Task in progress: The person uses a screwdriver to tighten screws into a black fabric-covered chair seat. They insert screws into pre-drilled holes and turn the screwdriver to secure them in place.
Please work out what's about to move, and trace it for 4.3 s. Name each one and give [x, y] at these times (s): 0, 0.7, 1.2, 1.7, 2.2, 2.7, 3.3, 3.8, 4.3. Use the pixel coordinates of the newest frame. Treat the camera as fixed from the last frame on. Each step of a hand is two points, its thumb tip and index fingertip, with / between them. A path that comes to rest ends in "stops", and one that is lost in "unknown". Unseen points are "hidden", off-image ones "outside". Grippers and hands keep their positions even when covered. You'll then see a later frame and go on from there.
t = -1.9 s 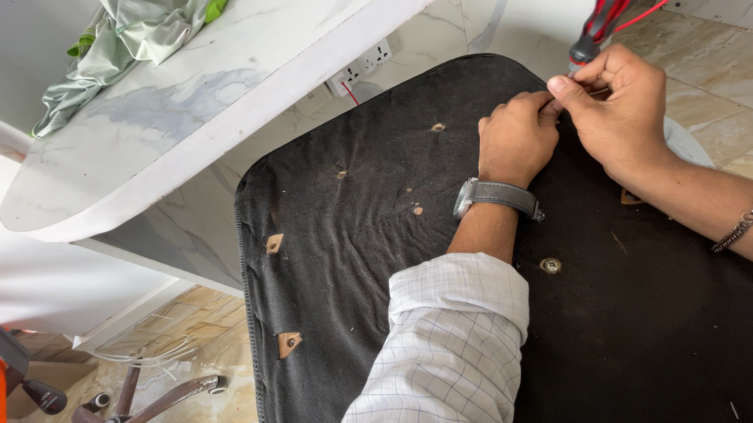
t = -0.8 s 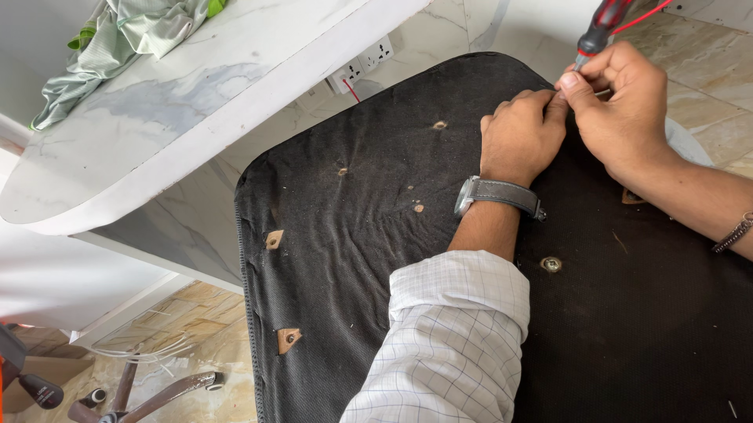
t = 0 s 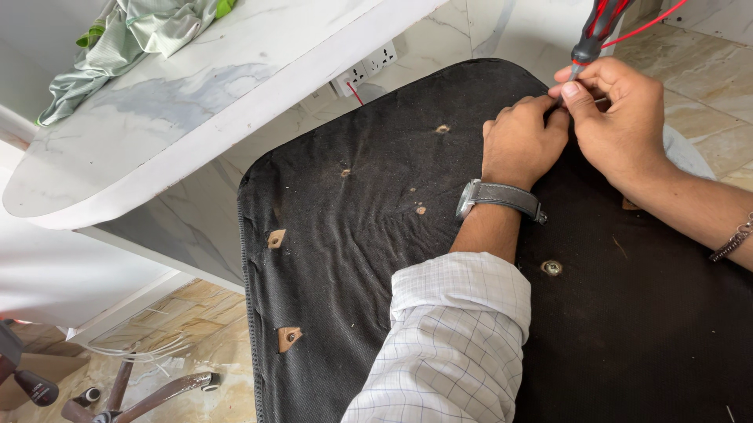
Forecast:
red and black screwdriver: [587, 49] [587, 47] [594, 44] [584, 55] [560, 60] [571, 53] [582, 53] [614, 48] [616, 51]
left hand: [562, 112]/[559, 109] [565, 102]/[555, 111] [567, 112]/[559, 112] [560, 109]/[551, 122] [557, 110]/[551, 120] [562, 111]/[558, 113] stops
right hand: [569, 85]/[566, 86] [560, 86]/[556, 81] [563, 84]/[563, 84] [553, 94]/[564, 91] [553, 93]/[551, 94] [556, 91]/[561, 95] [559, 94]/[549, 83] [566, 81]/[583, 81] [568, 83]/[570, 70]

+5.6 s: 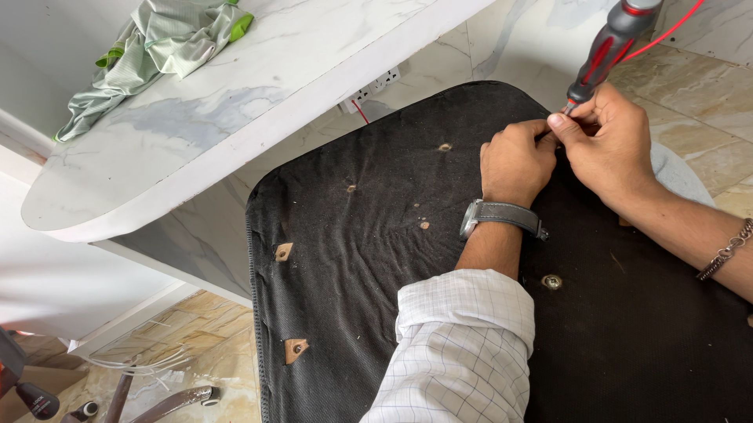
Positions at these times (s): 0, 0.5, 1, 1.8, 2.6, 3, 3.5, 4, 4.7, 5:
red and black screwdriver: [589, 79] [584, 80] [585, 80] [577, 78] [584, 78] [585, 76] [581, 77] [606, 70] [662, 88] [650, 101]
left hand: [557, 132]/[554, 131] [559, 132]/[555, 130] [560, 131]/[555, 130] [554, 135]/[553, 132] [560, 133]/[556, 133] [559, 132]/[554, 132] [557, 134]/[554, 132] [613, 214]/[575, 183] [681, 251]/[643, 229] [698, 273]/[659, 243]
right hand: [554, 116]/[565, 111] [557, 114]/[562, 115] [557, 117]/[559, 114] [553, 117]/[556, 112] [559, 115]/[561, 114] [558, 117]/[554, 112] [557, 116]/[558, 114] [564, 107]/[576, 107] [601, 98]/[596, 101] [592, 103]/[599, 103]

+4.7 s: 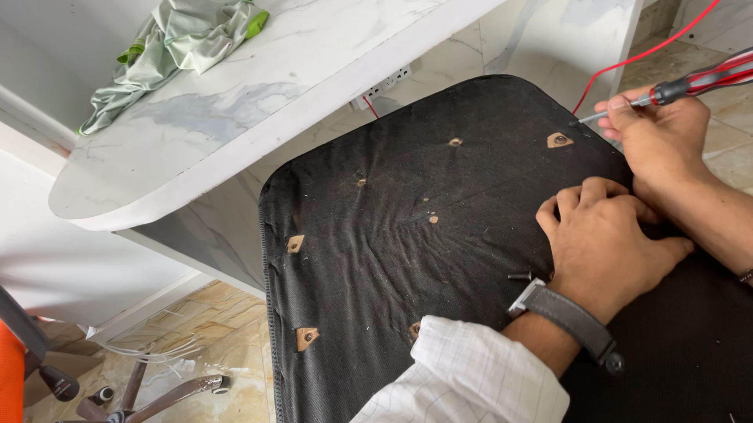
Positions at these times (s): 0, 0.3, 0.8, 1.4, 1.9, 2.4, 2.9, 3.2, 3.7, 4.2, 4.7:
red and black screwdriver: [675, 89] [663, 102] [668, 101] [672, 102] [652, 100] [640, 98] [581, 66] [548, 81] [531, 85] [528, 88] [536, 84]
black screw: hidden hidden hidden hidden hidden [446, 127] [465, 128] [464, 129] [466, 129] [464, 125] [469, 116]
left hand: [690, 251]/[652, 229] [707, 272]/[668, 243] [731, 295]/[708, 266] [702, 259]/[700, 252] [440, 155]/[435, 150] [455, 128]/[446, 131] [474, 131]/[462, 133] [471, 133]/[469, 128] [474, 132]/[469, 127] [472, 129]/[469, 118] [472, 122]/[468, 113]
right hand: [613, 99]/[608, 102] [605, 103]/[611, 104] [626, 97]/[627, 97] [628, 98]/[617, 101] [601, 99]/[602, 112] [598, 103]/[602, 110] [510, 74]/[524, 88] [489, 84]/[501, 89] [481, 95]/[491, 101] [483, 97]/[487, 104] [488, 93]/[495, 96]

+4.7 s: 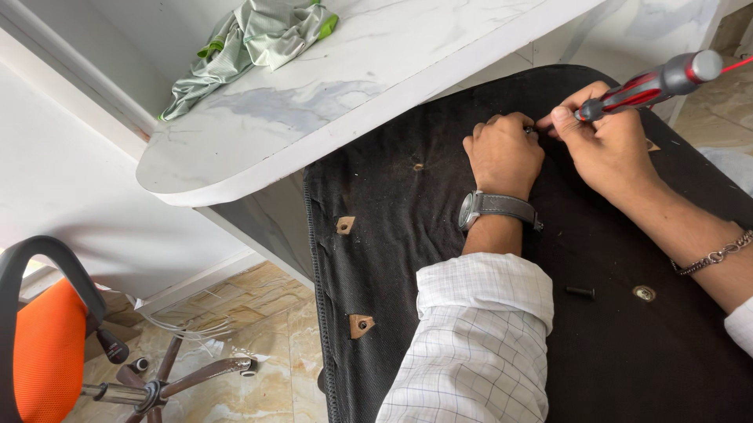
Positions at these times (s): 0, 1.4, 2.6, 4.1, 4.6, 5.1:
red and black screwdriver: [612, 102] [637, 97] [630, 98] [544, 76] [512, 84] [530, 91]
black screw: [528, 129] hidden hidden hidden [537, 116] [527, 117]
left hand: [531, 136]/[528, 126] [540, 144]/[517, 126] [538, 149]/[507, 135] [488, 94]/[492, 121] [535, 98]/[523, 116] [508, 98]/[505, 115]
right hand: [558, 108]/[563, 112] [580, 108]/[578, 115] [572, 111]/[573, 120] [517, 110]/[517, 130] [501, 109]/[506, 102] [505, 112]/[503, 122]

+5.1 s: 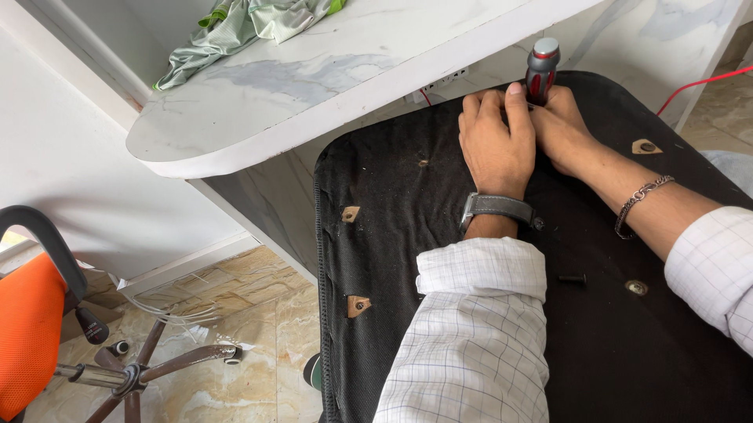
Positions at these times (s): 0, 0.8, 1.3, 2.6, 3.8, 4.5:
red and black screwdriver: [540, 82] [558, 91] [568, 79] [676, 78] [651, 85] [622, 84]
black screw: [537, 107] [520, 108] [519, 111] [571, 133] [568, 137] [564, 136]
left hand: [519, 87]/[515, 105] [535, 89]/[523, 130] [528, 110]/[510, 93] [575, 144]/[565, 138] stops
right hand: [514, 103]/[511, 114] [536, 121]/[536, 113] [544, 93]/[559, 70] [646, 75]/[648, 78] [623, 85]/[625, 92] [590, 103]/[589, 105]

